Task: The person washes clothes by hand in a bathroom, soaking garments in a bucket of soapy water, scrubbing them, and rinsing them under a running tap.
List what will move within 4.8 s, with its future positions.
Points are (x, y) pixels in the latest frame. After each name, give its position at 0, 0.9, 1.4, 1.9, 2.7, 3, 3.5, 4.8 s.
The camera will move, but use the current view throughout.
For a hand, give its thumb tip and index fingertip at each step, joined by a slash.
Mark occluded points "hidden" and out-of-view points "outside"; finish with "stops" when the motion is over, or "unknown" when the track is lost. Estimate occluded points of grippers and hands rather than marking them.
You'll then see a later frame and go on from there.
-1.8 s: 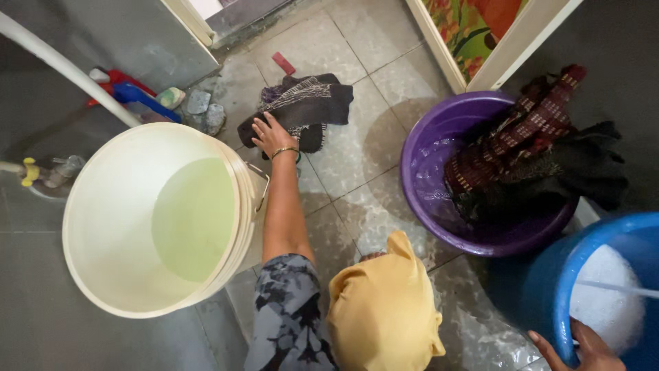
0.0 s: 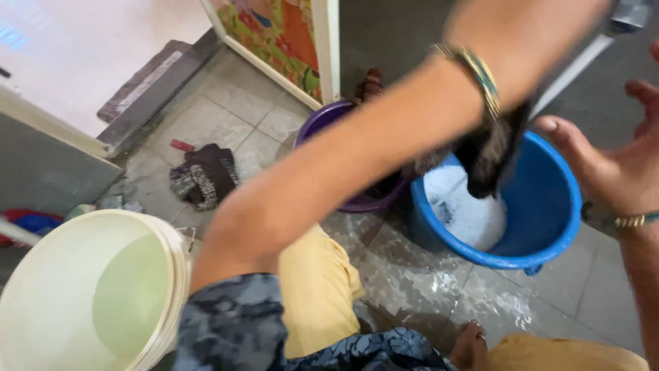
black patterned knit garment: hidden (464, 225) (469, 229) (461, 228) (530, 201) (531, 190) (510, 201) (511, 202)
right hand: (546, 130)/(620, 77) (426, 229)/(431, 205) (428, 238)/(425, 222) (434, 236)/(420, 224) (614, 164)/(605, 166) (559, 179)/(580, 147) (534, 178)/(543, 169) (495, 200)/(518, 153)

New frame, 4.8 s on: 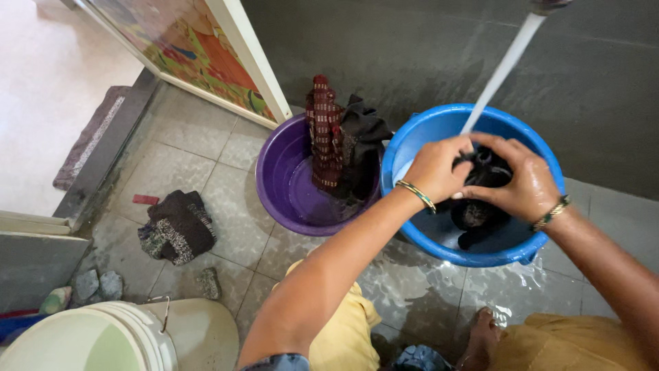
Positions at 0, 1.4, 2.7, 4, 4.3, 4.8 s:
black patterned knit garment: (482, 191) (421, 193) (497, 180) (326, 179) (298, 184) (293, 176)
left hand: (465, 164)/(465, 155) (384, 228)/(402, 195) (510, 219)/(462, 104) (333, 170)/(323, 126) (299, 186)/(302, 156) (319, 165)/(300, 114)
right hand: (465, 193)/(476, 139) (441, 224)/(432, 204) (493, 136)/(509, 130) (378, 152)/(359, 148) (342, 180)/(335, 178) (386, 161)/(382, 157)

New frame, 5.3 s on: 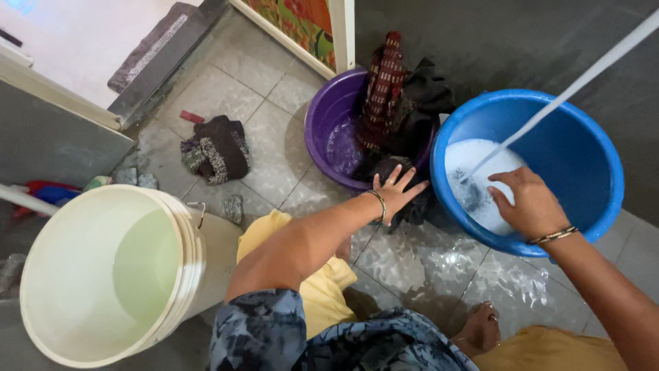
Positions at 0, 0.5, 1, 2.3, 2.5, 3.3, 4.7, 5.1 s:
black patterned knit garment: (396, 185) (383, 158) stops
dark brown patterned knit garment: (221, 148) (221, 148) (228, 141) (610, 72) (553, 145) (487, 208) (464, 186) (528, 151)
left hand: (392, 224)/(426, 182) (326, 119)/(320, 92) (261, 158)/(210, 158) (526, 133)/(539, 99) (510, 167)/(510, 117) (441, 157)/(448, 120) (459, 153)/(479, 119) (512, 159)/(527, 129)
right hand: (489, 192)/(490, 179) (482, 228)/(486, 204) (513, 251)/(524, 237) (639, 34)/outside (596, 78)/(615, 64) (433, 205)/(436, 193) (459, 190)/(447, 179) (563, 139)/(554, 123)

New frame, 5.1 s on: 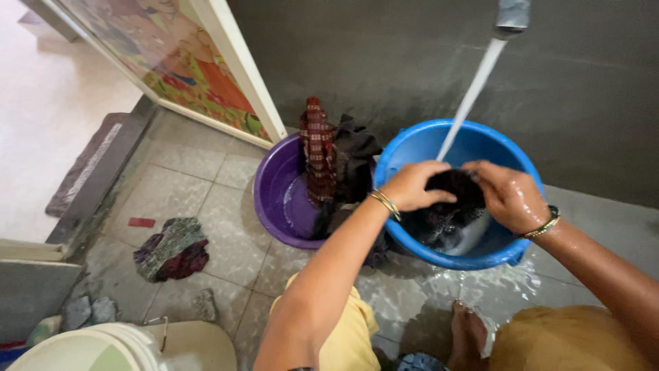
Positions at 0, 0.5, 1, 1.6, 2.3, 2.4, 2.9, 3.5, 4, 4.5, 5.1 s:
dark brown patterned knit garment: (453, 204) (477, 190) (460, 200) (478, 198) (447, 211) (438, 214) (429, 227) (421, 213) (459, 168) (346, 146) (338, 247)
left hand: (448, 202)/(450, 172) (446, 161)/(451, 154) (467, 172)/(463, 161) (470, 174)/(476, 161) (450, 173)/(444, 162) (439, 173)/(438, 156) (350, 187)/(346, 164) (379, 208)/(364, 148) (359, 172)/(342, 136) (259, 156)/(244, 137) (210, 250)/(195, 255)
right hand: (480, 180)/(468, 168) (522, 161)/(522, 135) (489, 176)/(495, 170) (486, 181)/(493, 150) (433, 205)/(447, 162) (428, 202)/(440, 179) (394, 238)/(397, 222) (429, 198)/(436, 192) (492, 103)/(492, 108) (382, 96)/(398, 78) (345, 275)/(350, 258)

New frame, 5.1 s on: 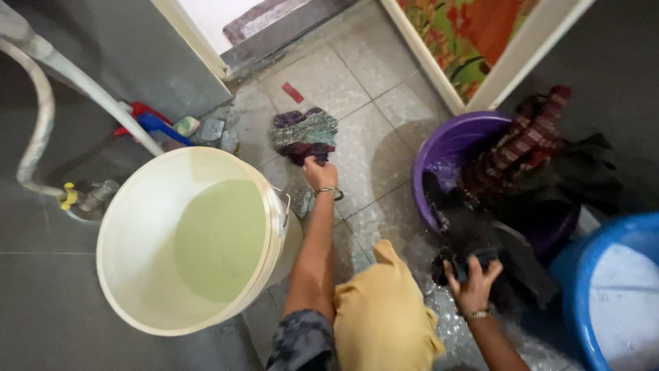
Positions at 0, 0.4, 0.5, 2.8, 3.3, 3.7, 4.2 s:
dark brown patterned knit garment: (463, 237) (455, 223) (449, 218) (518, 248) stops
maroon, green and purple knit garment: (305, 135) (297, 130) (291, 131) (653, 291) outside outside (641, 315)
blue plastic bucket: (616, 294) (616, 294) (616, 294) (616, 294) (616, 294) (616, 294) (643, 267)
left hand: (325, 159)/(310, 155) (297, 140)/(286, 163) (284, 140)/(285, 161) (641, 229)/(651, 220) outside outside (583, 233)/(581, 207)
right hand: (448, 265)/(469, 255) (452, 284)/(466, 278) (453, 289)/(456, 276) unknown

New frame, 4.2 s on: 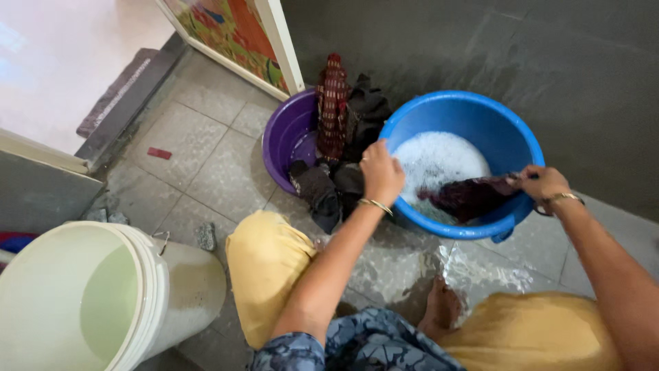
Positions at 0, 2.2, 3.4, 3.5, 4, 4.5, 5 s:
maroon, green and purple knit garment: (468, 199) (589, 186) outside outside outside (640, 213) (602, 208)
blue plastic bucket: (460, 165) (598, 209) stops
left hand: (398, 160)/(387, 143) outside (575, 161)/(587, 153) (617, 143)/(639, 133) (580, 177)/(595, 171) (614, 173)/(642, 152) (620, 170)/(619, 142)
right hand: (510, 185)/(522, 188) outside outside outside outside outside (604, 187)/(626, 158)

